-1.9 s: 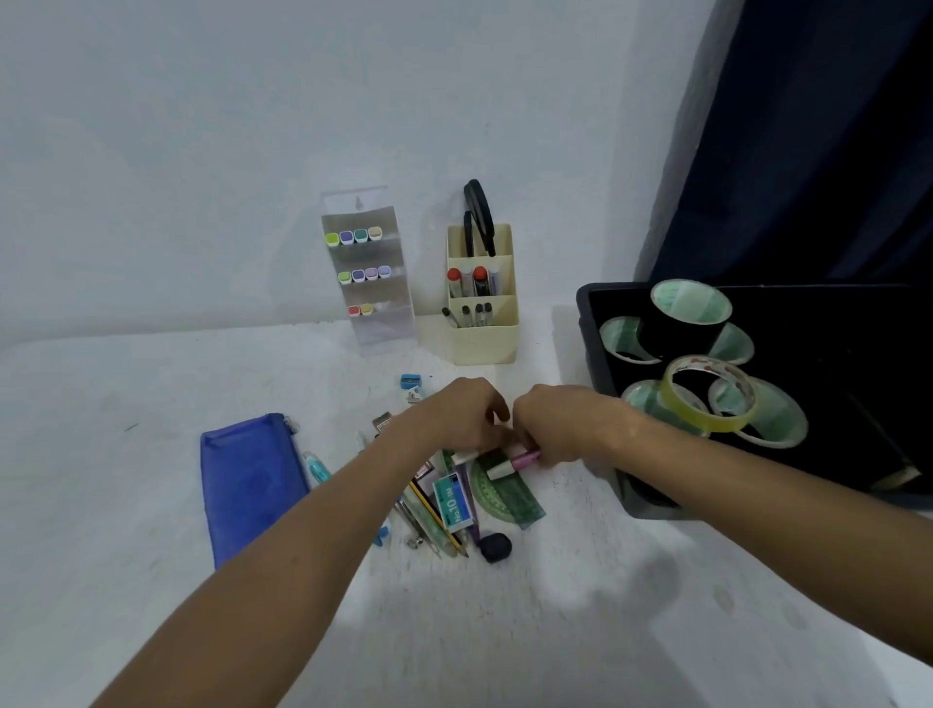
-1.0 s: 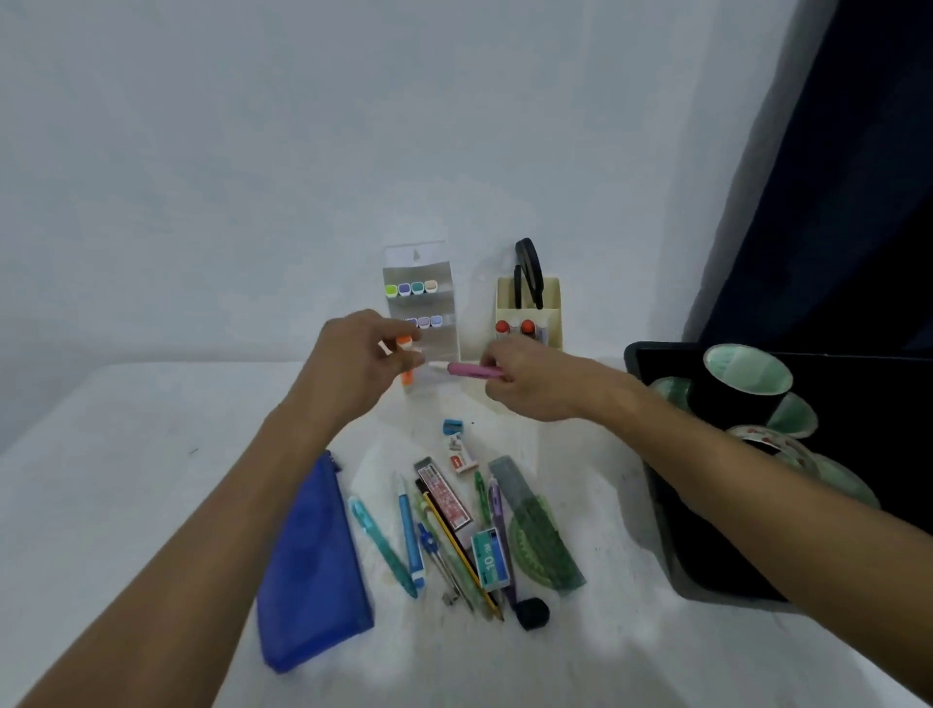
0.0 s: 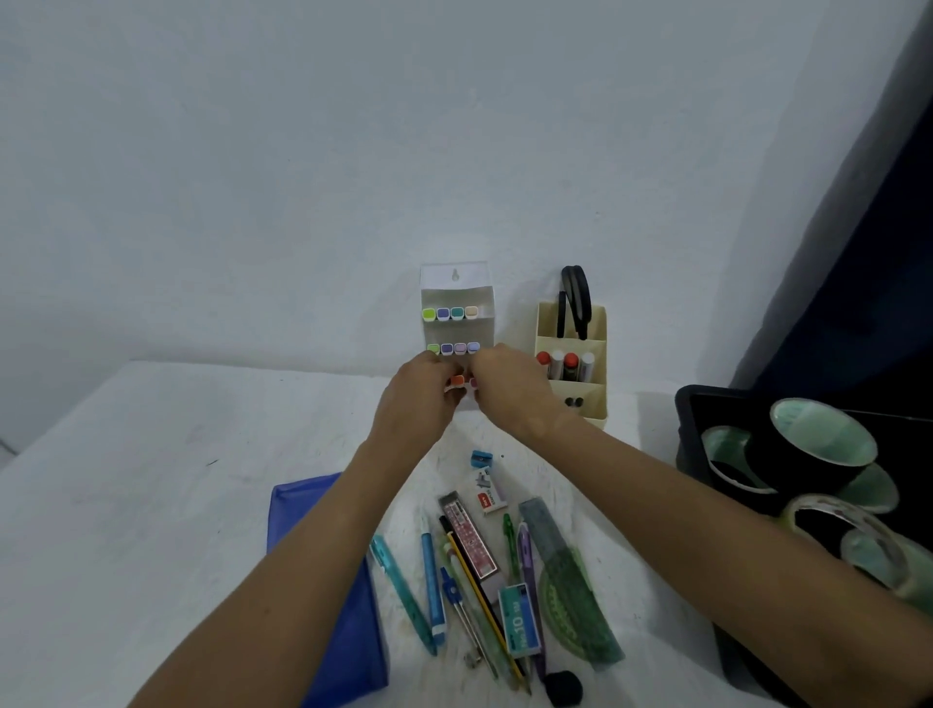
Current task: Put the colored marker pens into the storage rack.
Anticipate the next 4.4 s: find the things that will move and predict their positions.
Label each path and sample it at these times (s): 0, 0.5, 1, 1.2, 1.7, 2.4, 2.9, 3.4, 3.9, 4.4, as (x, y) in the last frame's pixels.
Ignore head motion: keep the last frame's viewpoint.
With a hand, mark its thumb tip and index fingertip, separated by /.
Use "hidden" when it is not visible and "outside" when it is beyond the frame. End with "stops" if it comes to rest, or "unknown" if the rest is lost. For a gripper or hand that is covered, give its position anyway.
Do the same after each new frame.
blue marker pen: (432, 580) (432, 580) (432, 580) (432, 580) (432, 580) (437, 576) (448, 540) (446, 492) (509, 385) (488, 385)
teal pen: (404, 593) (404, 593) (404, 593) (404, 593) (404, 593) (425, 589) (421, 599) stops
slim pink-labelled refill case: (469, 537) (469, 537) (469, 537) (469, 537) (469, 537) (476, 542) (479, 554) (480, 572) stops
left hand: (458, 380)/(466, 376) (460, 379)/(460, 372) (456, 393)/(462, 368) (434, 410)/(437, 385) (386, 547)/(385, 521) (452, 557)/(433, 536) (451, 565)/(433, 573) (442, 487)/(443, 486) (428, 481)/(413, 463) (423, 486)/(414, 473)
right hand: (481, 378)/(474, 368) (481, 389)/(472, 371) (484, 398)/(474, 380) (477, 406)/(468, 389) (495, 533)/(492, 527) (494, 557)/(503, 524) (477, 536)/(477, 515) (457, 514)/(451, 519) (515, 388)/(518, 379) (481, 380)/(494, 378)

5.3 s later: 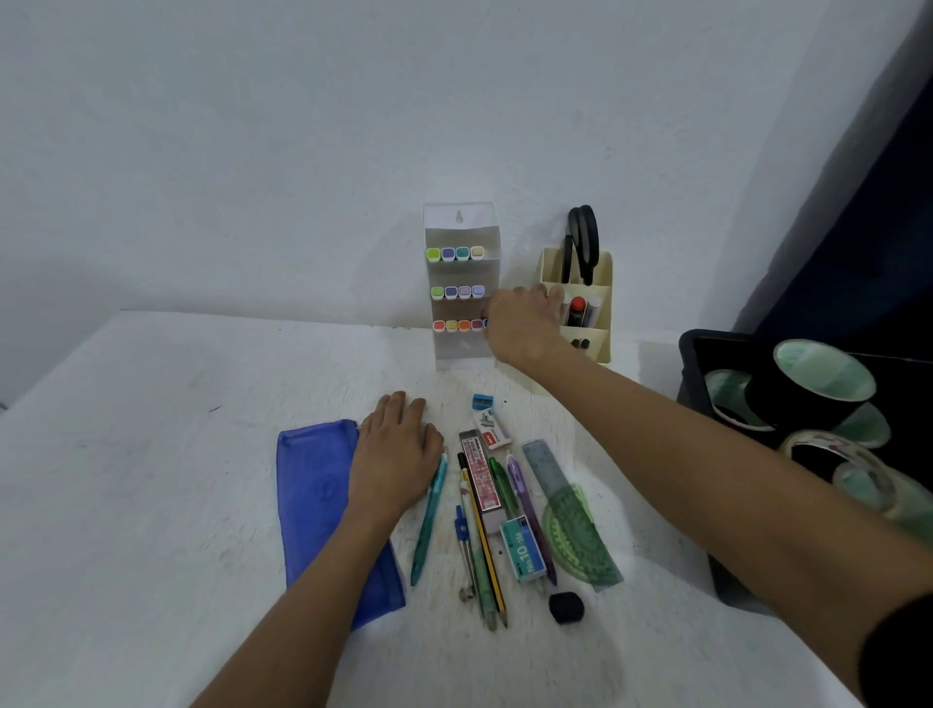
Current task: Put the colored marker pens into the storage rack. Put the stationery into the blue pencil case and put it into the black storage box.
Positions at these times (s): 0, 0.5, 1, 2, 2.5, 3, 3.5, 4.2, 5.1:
blue mesh pencil case: (332, 518) (332, 518) (332, 518) (353, 538) (350, 510) (492, 499) (632, 499) (665, 486) (666, 488)
translucent green ruler: (571, 512) (571, 512) (571, 512) (571, 512) (571, 512) (571, 512) (571, 512) (605, 541) (652, 504)
left hand: (429, 427)/(419, 404) (422, 423)/(418, 403) (449, 433)/(446, 408) (334, 487)/(307, 474) (307, 471)/(297, 459) (452, 458)/(429, 432) (541, 455)/(558, 452) (580, 482)/(551, 473) (602, 443)/(607, 458)
right hand: (493, 318)/(503, 310) (491, 323)/(494, 312) (493, 448)/(498, 440) (423, 481)/(427, 475) (374, 485)/(376, 479) (497, 447)/(474, 425) (657, 425)/(624, 394) (657, 424)/(636, 402) (651, 414)/(634, 406)

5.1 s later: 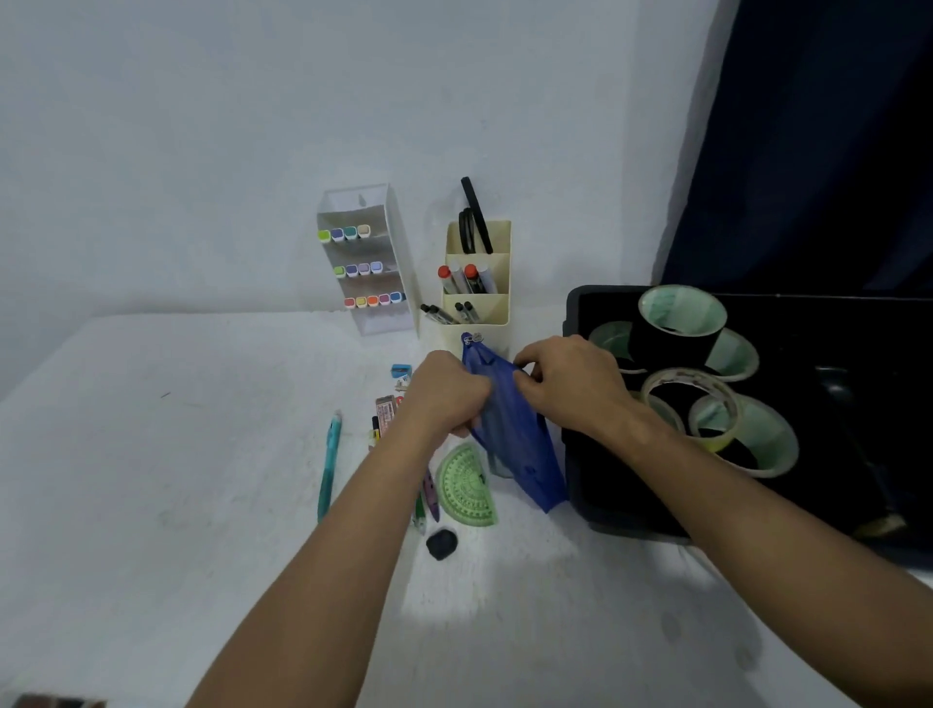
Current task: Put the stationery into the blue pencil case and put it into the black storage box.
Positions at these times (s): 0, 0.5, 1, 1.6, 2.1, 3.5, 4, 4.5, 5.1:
translucent green ruler: (496, 438) (512, 418) hidden hidden hidden hidden hidden hidden hidden
green protractor: (465, 486) (465, 486) (468, 498) (490, 409) (505, 436) (507, 434) (498, 437) stops
purple pen: (430, 492) (430, 492) (430, 492) (430, 492) (430, 492) (501, 407) hidden hidden hidden
dark green pen: (420, 505) (420, 505) (420, 505) (420, 505) (420, 505) (420, 505) (420, 505) (427, 463) (494, 417)
green and blue staple box: (399, 502) (399, 502) (399, 502) (399, 502) (399, 502) (399, 502) (399, 502) (410, 499) (420, 494)
left hand: (473, 392)/(479, 406) (440, 390)/(440, 380) (493, 486)/(454, 467) (469, 380)/(475, 403) (402, 405)/(401, 401) (496, 392)/(495, 420) (394, 432)/(387, 439) (422, 428)/(410, 436) (481, 388)/(482, 406)
right hand: (516, 362)/(509, 358) (520, 364)/(513, 362) (507, 379)/(504, 385) (512, 361)/(505, 370) (506, 366)/(502, 373) (509, 365)/(498, 358) (501, 372)/(494, 370) (504, 370)/(493, 365) (510, 367)/(501, 370)

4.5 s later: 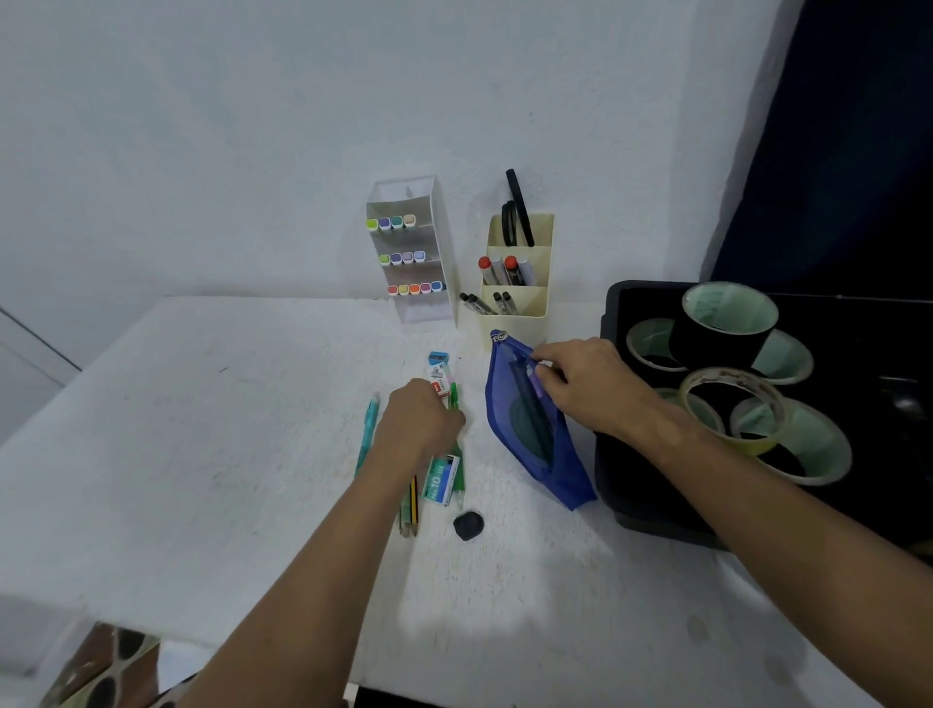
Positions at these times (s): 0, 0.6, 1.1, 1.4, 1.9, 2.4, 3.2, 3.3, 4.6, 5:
dark green pen: (458, 445) (527, 403) (525, 409) (519, 414) (519, 418) (527, 412) (511, 420) (509, 422) hidden (522, 412)
teal pen: (366, 436) (366, 436) (366, 436) (366, 436) (359, 449) (501, 410) hidden hidden hidden hidden
pale green pen: (405, 509) (405, 509) (405, 509) (405, 509) (405, 509) (405, 509) (405, 509) (405, 509) (507, 421) (521, 433)
left hand: (455, 413)/(443, 420) (514, 376)/(514, 394) (468, 385)/(477, 384) (377, 405)/(376, 399) (374, 429)/(363, 423) (510, 392)/(513, 396) (399, 414)/(395, 410) (399, 432)/(392, 433) (515, 396)/(513, 409) (468, 391)/(473, 391)

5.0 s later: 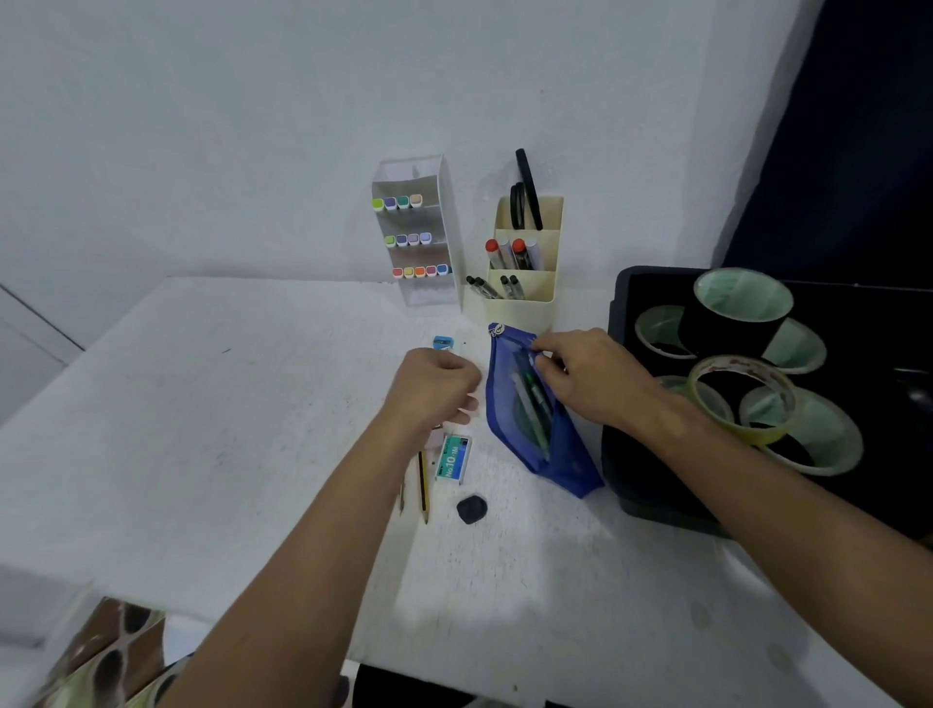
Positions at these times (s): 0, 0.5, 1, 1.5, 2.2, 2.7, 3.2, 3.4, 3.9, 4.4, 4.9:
yellow and black pencil: (424, 482) (421, 459) (421, 410) (532, 399) (535, 405) (533, 404) (536, 397) (538, 400) (535, 408) (531, 411) (515, 408)
slim pink-labelled refill case: (422, 402) (422, 402) (422, 402) (422, 402) (422, 402) (431, 399) (483, 379) (528, 400) (547, 394) (550, 406) (534, 406)
left hand: (474, 376)/(479, 375) (444, 434)/(420, 441) (437, 398)/(424, 409) (525, 394)/(528, 402) (443, 371)/(447, 364) (449, 409)/(432, 410) (476, 374)/(470, 390) (514, 397)/(511, 410) (500, 401)/(483, 406) (503, 383)/(511, 383) (441, 369)/(428, 363)

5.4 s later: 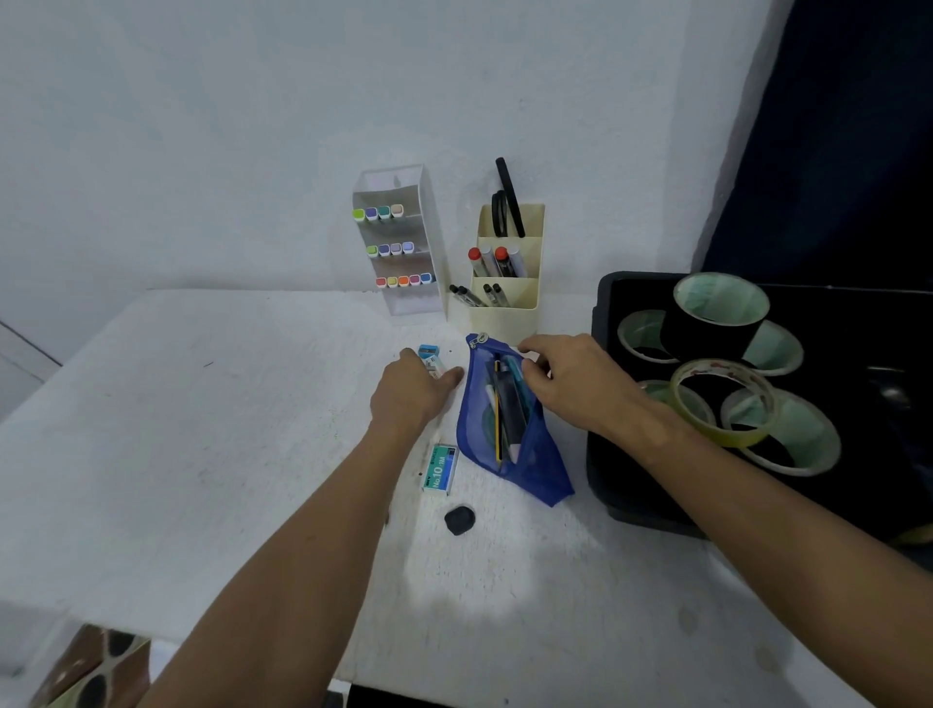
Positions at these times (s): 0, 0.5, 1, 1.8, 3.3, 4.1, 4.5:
slim pink-labelled refill case: (510, 415) (511, 415) (517, 407) (513, 411) (513, 412) (496, 427) (501, 424)
white eraser with red label: (434, 369) (416, 375) stops
small blue sharpener: (429, 350) (429, 350) (452, 353) (489, 358) (491, 367) stops
left hand: (461, 364)/(419, 367) (412, 387)/(390, 376) (434, 360)/(442, 348) (482, 393)/(480, 356) (500, 434)/(512, 440) (386, 456)/(375, 449) (393, 461)/(390, 470)

